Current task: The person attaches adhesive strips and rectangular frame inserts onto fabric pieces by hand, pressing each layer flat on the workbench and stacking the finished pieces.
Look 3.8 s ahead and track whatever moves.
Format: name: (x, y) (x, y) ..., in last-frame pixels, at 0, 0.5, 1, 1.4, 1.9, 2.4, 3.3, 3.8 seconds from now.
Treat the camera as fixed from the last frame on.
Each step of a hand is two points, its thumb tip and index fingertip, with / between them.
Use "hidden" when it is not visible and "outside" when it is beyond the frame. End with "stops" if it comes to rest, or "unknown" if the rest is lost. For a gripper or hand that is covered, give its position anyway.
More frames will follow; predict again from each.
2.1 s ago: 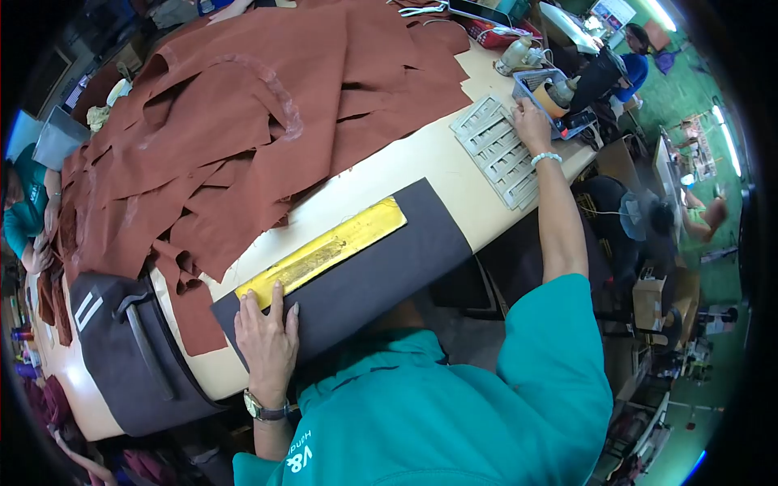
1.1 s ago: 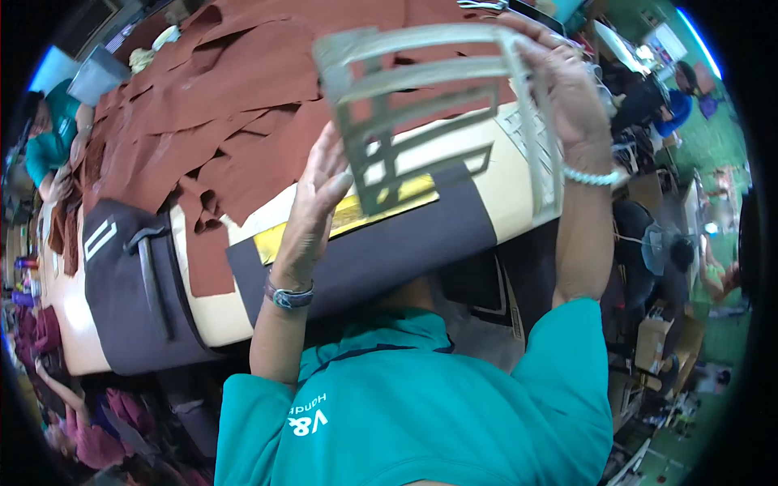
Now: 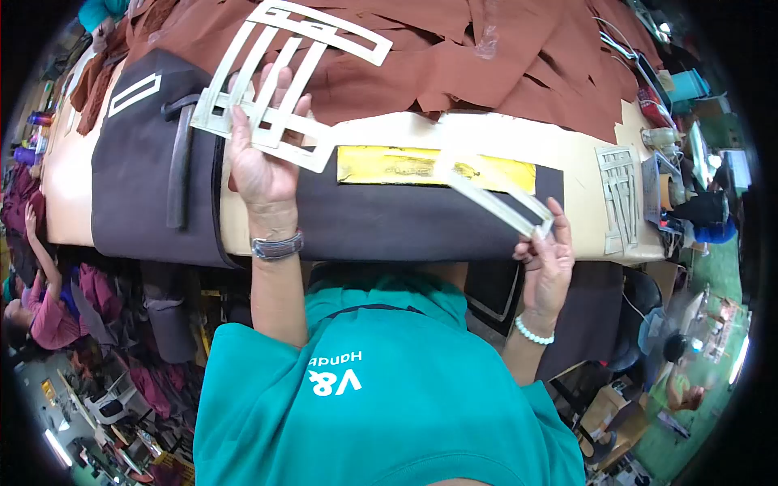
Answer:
bunch of pale rectangular frame inserts: (286, 73) (409, 132) (409, 195) (415, 203) (412, 214) (417, 221) (366, 189) (412, 203)
pale rectangular frame insert: (261, 131) (359, 172) (347, 202) (354, 205) (346, 208) (327, 202) (298, 191) (348, 212)
pale rectangular frame insert: (322, 30) (485, 129) (473, 210) (479, 222) (483, 244) (484, 255) (506, 197) (496, 200)
left hand: (229, 112)/(254, 73) (333, 128)/(378, 104) (343, 160)/(393, 156) (350, 163)/(401, 161) (349, 164)/(402, 175) unknown
right hand: (537, 230)/(547, 199) (519, 179)/(523, 153) (526, 176)/(522, 154) (496, 167)/(491, 152) (511, 226)/(498, 202) (523, 231)/(535, 221) (558, 210)/(558, 198) (521, 173)/(513, 157)

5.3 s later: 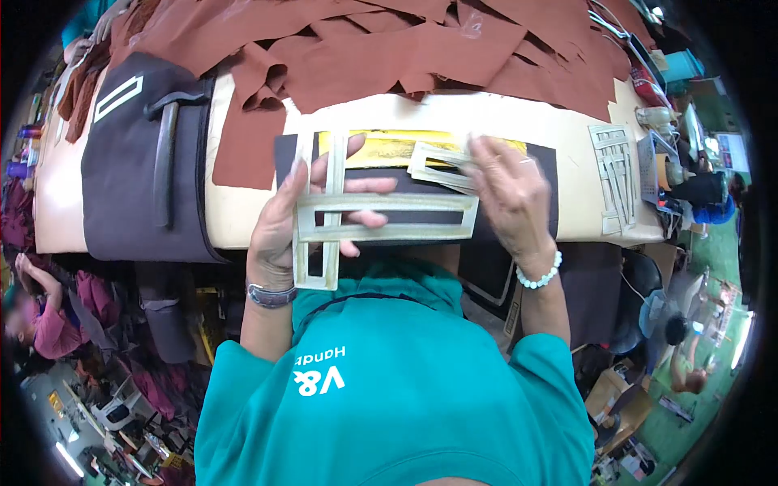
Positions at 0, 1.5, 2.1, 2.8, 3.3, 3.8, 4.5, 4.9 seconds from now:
bunch of pale rectangular frame inserts: (387, 216) (445, 171) (448, 181) (619, 172) stops
pale rectangular frame insert: (319, 207) (335, 198) (355, 198) (398, 206) (444, 220) (433, 188) stops
left hand: (289, 154)/(352, 138) (293, 137)/(366, 142) (317, 150)/(380, 156) (366, 152)/(425, 165) (459, 248)/(463, 193) (355, 172)/(351, 124) (363, 185)/(352, 128) (360, 186)/(354, 129)
right hand: (478, 167)/(476, 139) (457, 177)/(475, 134) (457, 200)/(467, 154) (629, 163)/(647, 152) (495, 218)/(502, 187) (490, 182)/(495, 164) (487, 180)/(495, 162) (493, 196)/(509, 178)

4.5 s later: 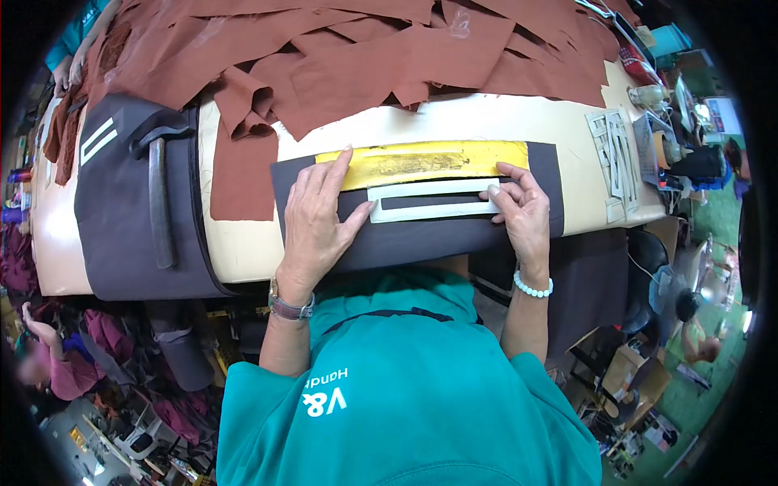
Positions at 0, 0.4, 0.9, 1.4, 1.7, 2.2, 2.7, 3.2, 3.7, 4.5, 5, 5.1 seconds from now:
yellow template strip: (423, 160) (423, 160) (423, 160) (423, 160) (423, 160) (423, 160) (423, 160) (430, 155) (557, 165) (588, 166) stops
dark gray fabric piece: (419, 231) (419, 231) (419, 231) (419, 231) (419, 231) (419, 231) (419, 231) (419, 231) (419, 231) (192, 320) (140, 282) (136, 263)
pale rectangular frame insert: (435, 200) (436, 200) (436, 199) (433, 199) (439, 200) (439, 200) (439, 200) (439, 200) (439, 200) (179, 299) (81, 251) (78, 214)
left hand: (366, 206)/(349, 149) (364, 207)/(351, 150) (365, 207)/(351, 153) (368, 215)/(378, 185) (366, 241)/(377, 211) (375, 252)/(378, 206) (382, 267)/(384, 217) (339, 256)/(321, 208) (339, 223)/(311, 185) (114, 370)/(92, 355) (58, 284)/(43, 285) (56, 247)/(41, 250)
right hand: (491, 186)/(497, 166) (498, 202)/(512, 180) (497, 201)/(512, 180) (494, 213)/(493, 197) (353, 261)/(380, 192) (432, 238)/(492, 178) (402, 249)/(422, 204) (494, 177)/(519, 142) (558, 178)/(568, 169) (458, 110)/(495, 118) (140, 177)/(124, 188) (137, 145)/(120, 153)

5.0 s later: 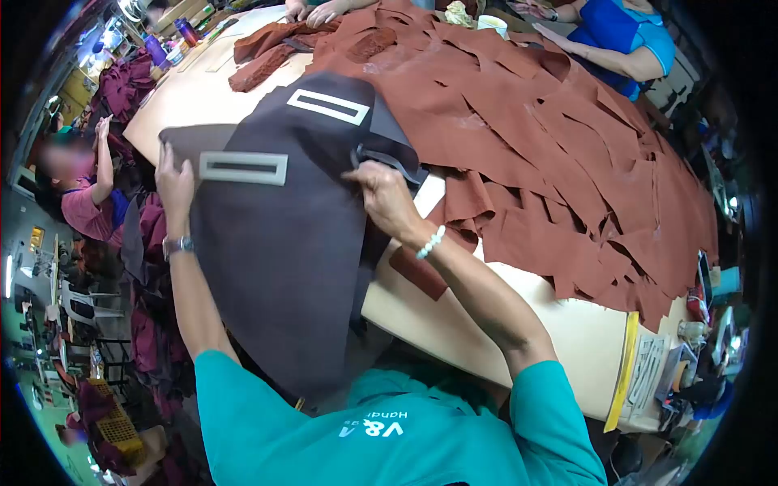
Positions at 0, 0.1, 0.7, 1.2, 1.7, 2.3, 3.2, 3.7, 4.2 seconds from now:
dark gray fabric piece: (282, 249) (287, 230) (327, 190) (338, 191) stops
dark gray fabric piece: (584, 452) (584, 452) (584, 452) (584, 452) (584, 452) (584, 452) (581, 466) (671, 401) (580, 369)
hammer: (371, 157) hidden hidden hidden (439, 227) (372, 206) stops
pale rectangular frame insert: (243, 168) (261, 137) (330, 106) stops
left hand: (182, 159)/(166, 141) (205, 131)/(187, 114) (333, 105)/(309, 89) (359, 113)/(328, 91) unknown
right hand: (369, 185)/(348, 178) (380, 158)/(361, 147) (426, 134)/(424, 120) (414, 180)/(413, 131) (477, 189)/(488, 131) (518, 262)/(549, 231) outside unknown

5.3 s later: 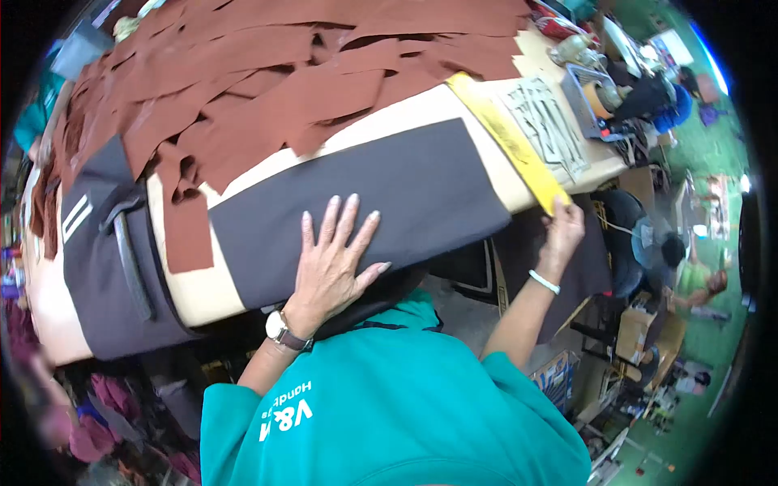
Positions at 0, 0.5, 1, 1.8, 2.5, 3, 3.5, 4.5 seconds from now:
yellow template strip: (511, 141) (396, 127) (365, 199) (360, 194) (356, 185) stops
dark gray fabric piece: (371, 200) (369, 237) stops
left hand: (383, 266)/(374, 214) (390, 270)/(380, 217) (319, 255)/(280, 217) (303, 255)/(277, 228) (298, 248)/(273, 220) stops
right hand: (558, 197)/(560, 198) (611, 170)/(616, 143) (472, 182)/(482, 162) (445, 187)/(455, 171) (436, 199)/(448, 171) stops

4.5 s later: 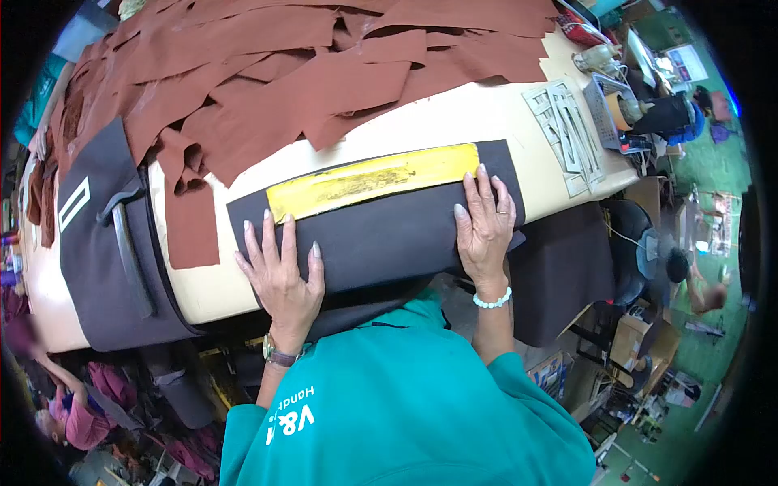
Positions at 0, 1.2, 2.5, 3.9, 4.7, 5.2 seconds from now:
pale rectangular frame insert: hidden hidden (611, 159) (379, 218) stops
left hand: (311, 252)/(288, 217) (313, 251)/(289, 217) (323, 227)/(317, 195) (312, 229)/(298, 172) (315, 231)/(300, 174) (318, 250)/(335, 228)
right hand: (458, 207)/(468, 175) (456, 206)/(467, 174) (615, 161)/(615, 156) (429, 193)/(440, 172) (449, 202)/(465, 180) (439, 210)/(445, 192)

